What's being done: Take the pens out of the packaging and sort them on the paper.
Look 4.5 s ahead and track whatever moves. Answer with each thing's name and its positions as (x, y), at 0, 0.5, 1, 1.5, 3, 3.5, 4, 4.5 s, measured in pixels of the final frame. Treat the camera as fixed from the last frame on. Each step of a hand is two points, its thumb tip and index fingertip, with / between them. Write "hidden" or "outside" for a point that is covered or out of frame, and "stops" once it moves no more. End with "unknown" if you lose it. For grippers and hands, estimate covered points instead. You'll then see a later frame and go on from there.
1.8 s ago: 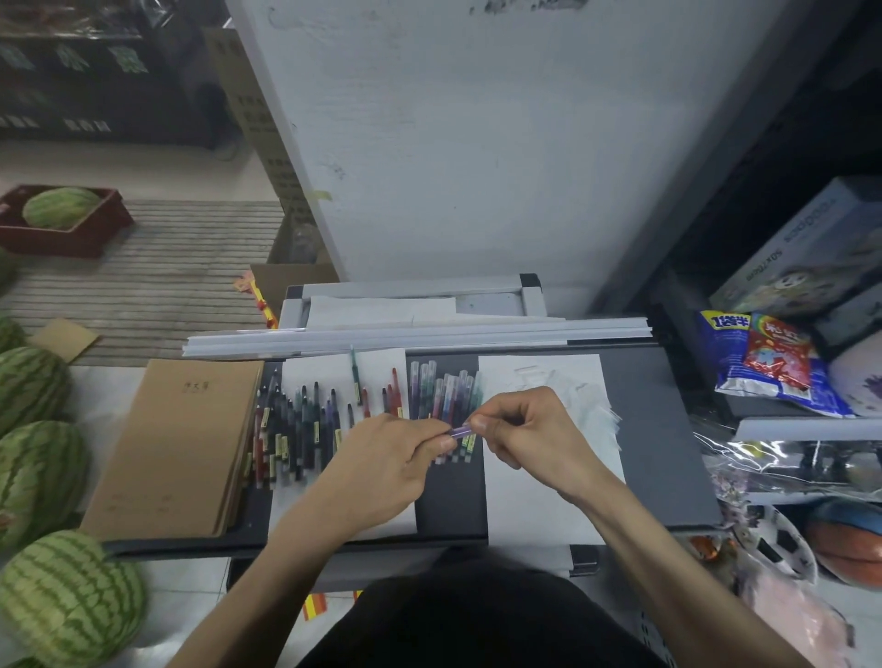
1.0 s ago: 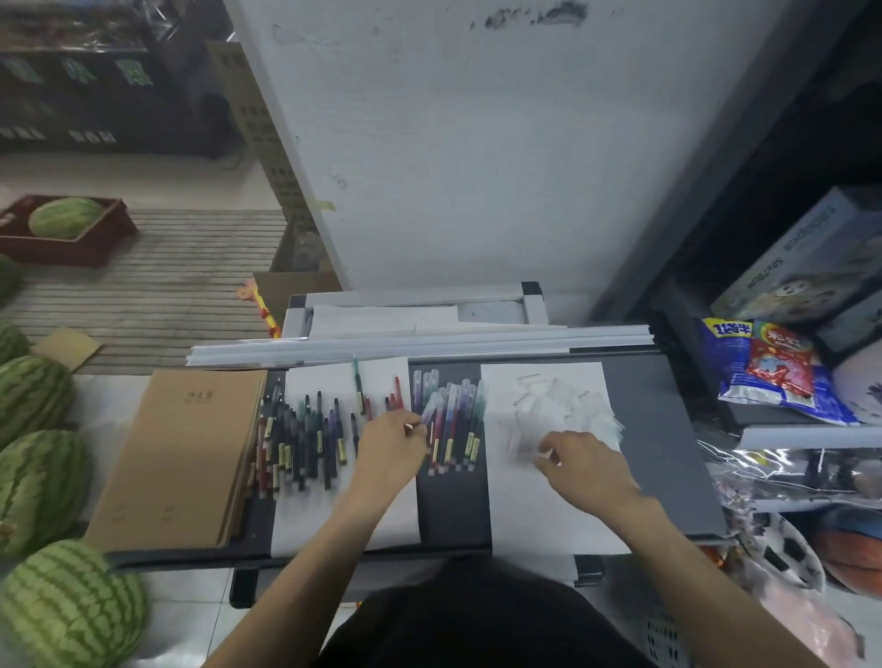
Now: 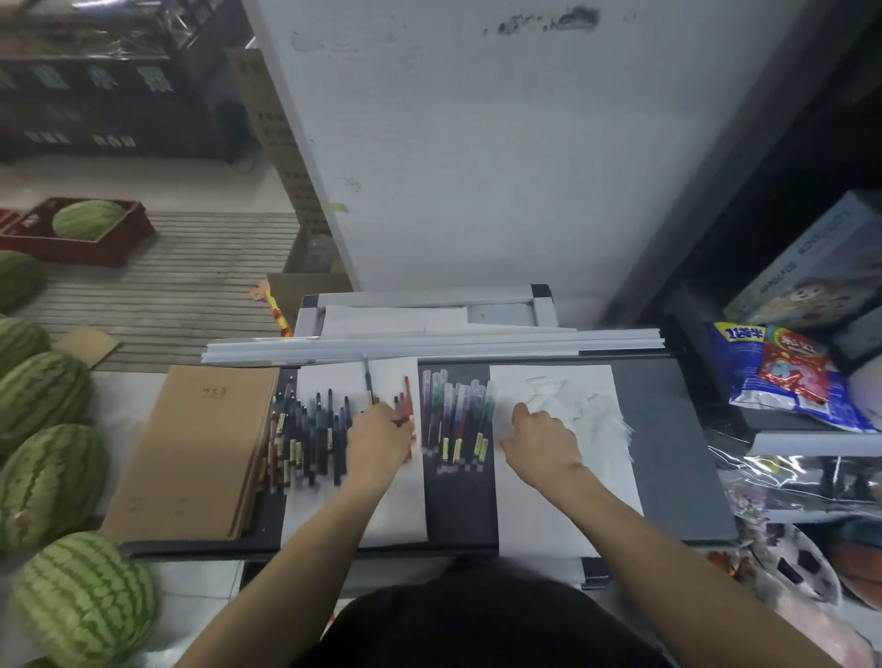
dark gel pen: (379, 424) (390, 416) (401, 409) (454, 392) (469, 443) (464, 406) hidden hidden
clear pen cap: hidden (512, 425) (500, 412) (524, 379) (476, 402) (459, 385) hidden hidden
left hand: (408, 421)/(403, 433) (386, 430)/(382, 436) (398, 416)/(400, 421) (451, 408)/(450, 429) (473, 427)/(447, 455) (464, 400)/(450, 416) (457, 399)/(441, 406) (378, 430)/(370, 441)
right hand: (512, 433)/(523, 420) (504, 431)/(503, 423) (503, 414)/(491, 402) (527, 379)/(523, 368) (496, 410)/(494, 394) (562, 451)/(554, 441) (536, 426)/(541, 418) (524, 423)/(522, 418)

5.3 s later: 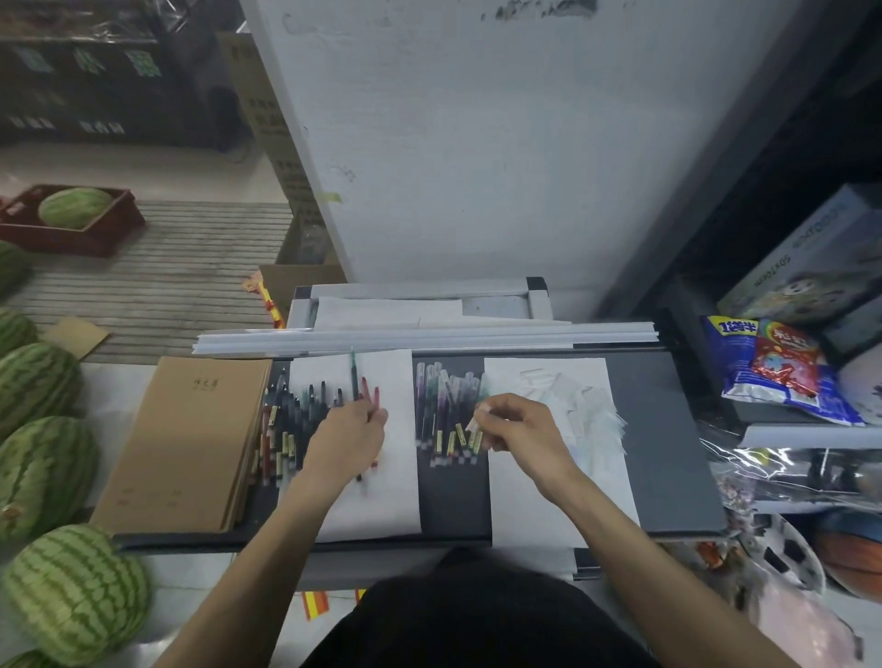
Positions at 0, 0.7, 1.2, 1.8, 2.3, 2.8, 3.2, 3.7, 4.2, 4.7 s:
red gel pen: (376, 408) (464, 403) (451, 414) (449, 429) (420, 436) (415, 413) (411, 405) stops
clear pen cap: (478, 419) (487, 377) (472, 390) (475, 409) (426, 389) (416, 375) stops
left hand: (379, 409)/(376, 430) (453, 407)/(459, 430) (446, 408)/(454, 433) (459, 417)/(472, 444) (424, 413)/(417, 434) (419, 399)/(407, 397) (417, 411)/(403, 400) (347, 426)/(347, 434) (359, 376)/(351, 385) (360, 378)/(352, 391)
right hand: (479, 415)/(479, 421) (505, 366)/(490, 372) (489, 379)/(484, 384) (488, 396)/(481, 412) (500, 411)/(491, 418) (562, 437)/(558, 428) (546, 404)/(552, 394) (545, 401)/(549, 394) (547, 407)/(548, 403) (514, 409)/(509, 398)

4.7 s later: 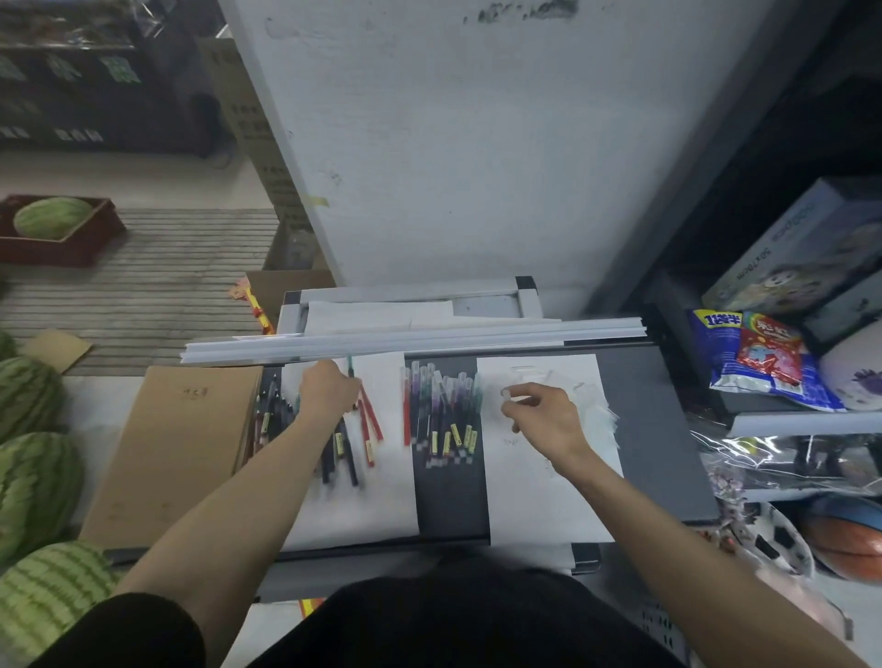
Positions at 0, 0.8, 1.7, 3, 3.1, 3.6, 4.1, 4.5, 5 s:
green gel pen: (350, 372) (432, 394) (444, 407) (402, 403) (400, 405) (399, 417) stops
red gel pen: (372, 413) (372, 413) (372, 413) (372, 413) (372, 413) (372, 413) (360, 395) (399, 378) (409, 386)
clear pen cap: (509, 394) (479, 366) (463, 368) (406, 377) (404, 377) (399, 386) (399, 386) hidden hidden
clear pen cap: hidden hidden hidden hidden hidden (500, 413) (463, 421) (479, 388) (485, 387)
left hand: (353, 382)/(345, 395) (431, 399)/(439, 421) (449, 407)/(459, 432) (402, 413)/(390, 401) (396, 416)/(390, 402) (362, 413)/(359, 429) (376, 411)/(369, 423) (394, 412)/(417, 430) (411, 407)/(421, 422)
right hand: (508, 407)/(503, 396) (487, 353)/(485, 357) (458, 370)/(464, 398) (574, 433)/(572, 434) (575, 434)/(570, 434) (499, 415)/(496, 408) (465, 410)/(457, 409) (490, 374)/(480, 386) (483, 395)/(477, 381)

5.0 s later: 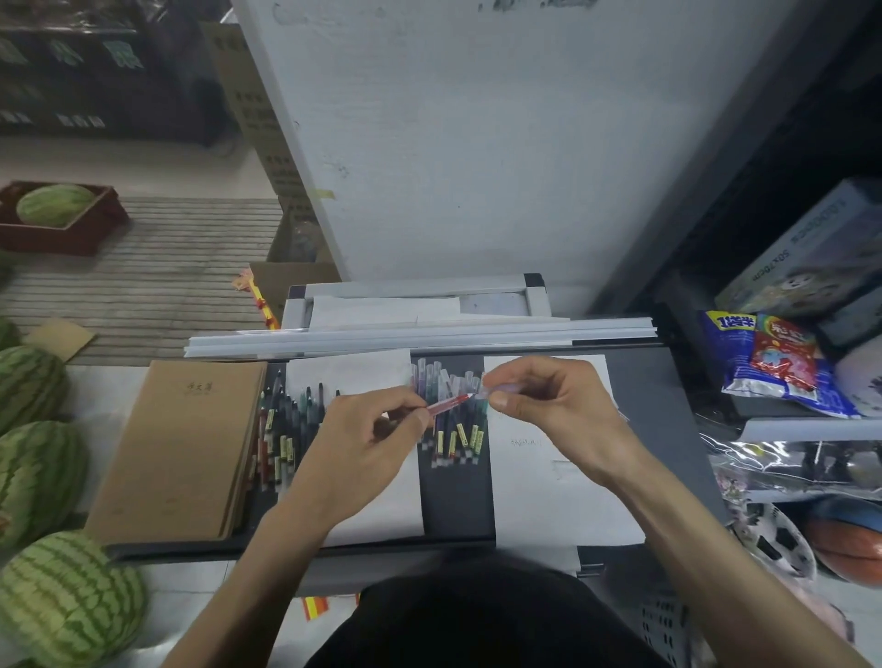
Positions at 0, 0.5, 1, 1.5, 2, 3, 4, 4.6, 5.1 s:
red gel pen: (433, 409) (431, 438) (475, 448) (458, 412) (427, 416) (404, 427) stops
red gel pen: (357, 417) (357, 417) (357, 417) (357, 417) (357, 417) (361, 421) (399, 444) (419, 441) (423, 427)
clear pen cap: (496, 391) (457, 419) (471, 418) (442, 382) (430, 386) hidden hidden hidden hidden
clear pen cap: hidden hidden hidden hidden hidden (508, 414) (432, 431) (445, 432) (439, 400)
left hand: (420, 411)/(430, 426) (431, 421)/(431, 442) (461, 426)/(463, 454) (426, 409)/(428, 438) (430, 414)/(421, 429) (358, 437)/(356, 445) (396, 436)/(408, 457) (426, 434)/(423, 464) (424, 425)/(430, 435)
right hand: (494, 399)/(488, 385) (474, 420)/(468, 412) (483, 410)/(484, 382) (533, 424)/(532, 410) (531, 412)/(539, 391) (498, 417)/(495, 397) (448, 423)/(438, 423) (460, 419)/(450, 425) (514, 445)/(517, 433)

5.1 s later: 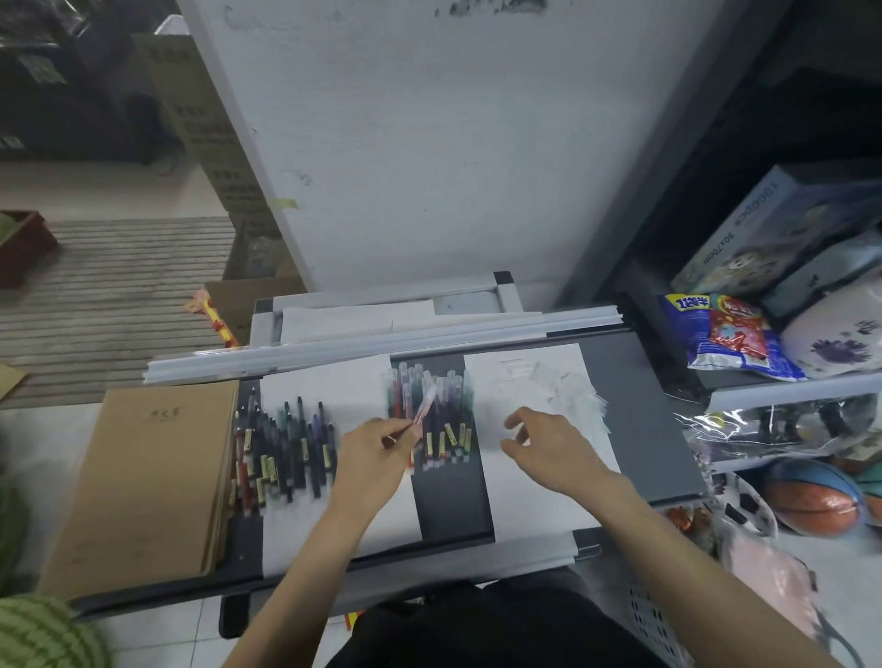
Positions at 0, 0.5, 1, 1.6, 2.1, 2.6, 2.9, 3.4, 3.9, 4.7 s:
dark gel pen: (325, 437) (325, 437) (325, 437) (325, 437) (329, 446) (351, 459) (362, 483) (367, 487) (376, 489) (392, 436)
clear pen cap: (427, 399) (408, 390) (414, 395) hidden hidden hidden hidden hidden hidden hidden
clear pen cap: hidden hidden hidden hidden hidden (469, 440) (455, 425) (446, 438) (424, 443) (419, 414)
left hand: (415, 427)/(422, 435) (413, 413)/(406, 410) (413, 428)/(402, 418) (335, 466)/(329, 480) (333, 460)/(328, 463) (358, 450)/(350, 469) (371, 452)/(387, 470) (388, 453)/(404, 435) (397, 449)/(414, 436) (401, 431)/(411, 434)
right hand: (505, 437)/(506, 426) (563, 454)/(546, 438) (554, 442)/(548, 432) (461, 429)/(457, 428) (460, 426)/(457, 428) (453, 438)/(448, 439) (463, 430)/(448, 424) (437, 444)/(439, 437) (438, 443)/(434, 439) (466, 451)/(465, 437)

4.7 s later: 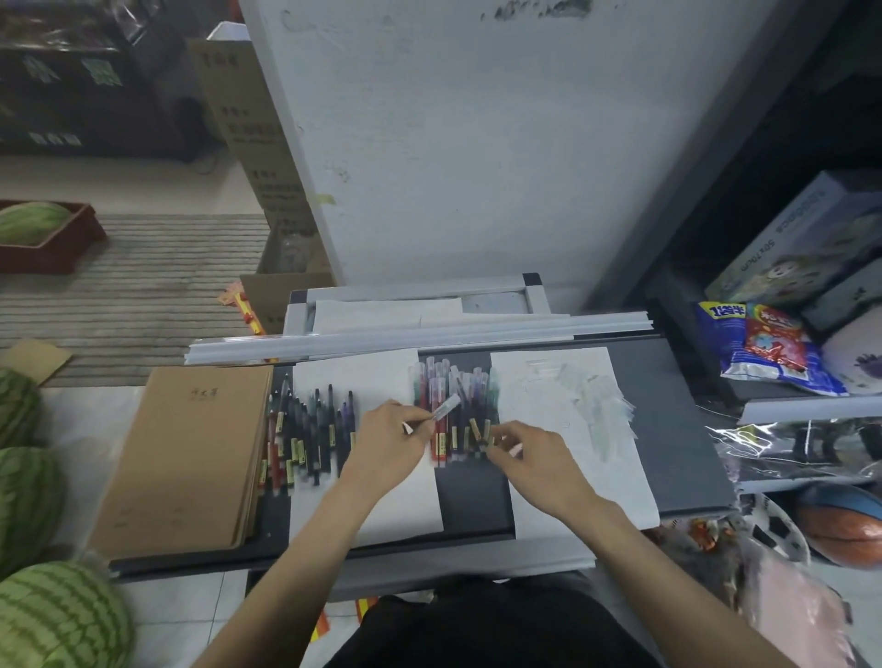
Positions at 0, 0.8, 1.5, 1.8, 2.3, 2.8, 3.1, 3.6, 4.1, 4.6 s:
dark gel pen: (426, 419) (439, 406) hidden hidden hidden hidden hidden hidden hidden hidden
dark gel pen: (351, 420) (351, 420) (350, 415) (363, 418) (416, 422) (420, 440) (430, 445) (458, 447) (437, 418) (416, 430)
clear pen cap: (446, 406) (441, 382) hidden hidden hidden hidden hidden hidden hidden hidden
clear pen cap: hidden hidden hidden (482, 428) (487, 419) (485, 416) (461, 436) (481, 446) (450, 396) (417, 390)
left hand: (428, 421)/(437, 425) (449, 399)/(437, 403) (357, 427)/(344, 433) (356, 439)/(350, 451) (410, 420)/(403, 458) (427, 431)/(412, 466) (435, 439)/(421, 468) (465, 443)/(464, 453) (438, 418)/(439, 425) (414, 412)/(410, 428)
right hand: (491, 445)/(490, 432) (588, 466)/(565, 442) (494, 422)/(480, 420) (478, 433)/(474, 421) (490, 409)/(476, 404) (495, 412)/(479, 402) (480, 427)/(464, 419) (493, 442)/(481, 434) (502, 418)/(498, 407) (598, 429)/(604, 413)

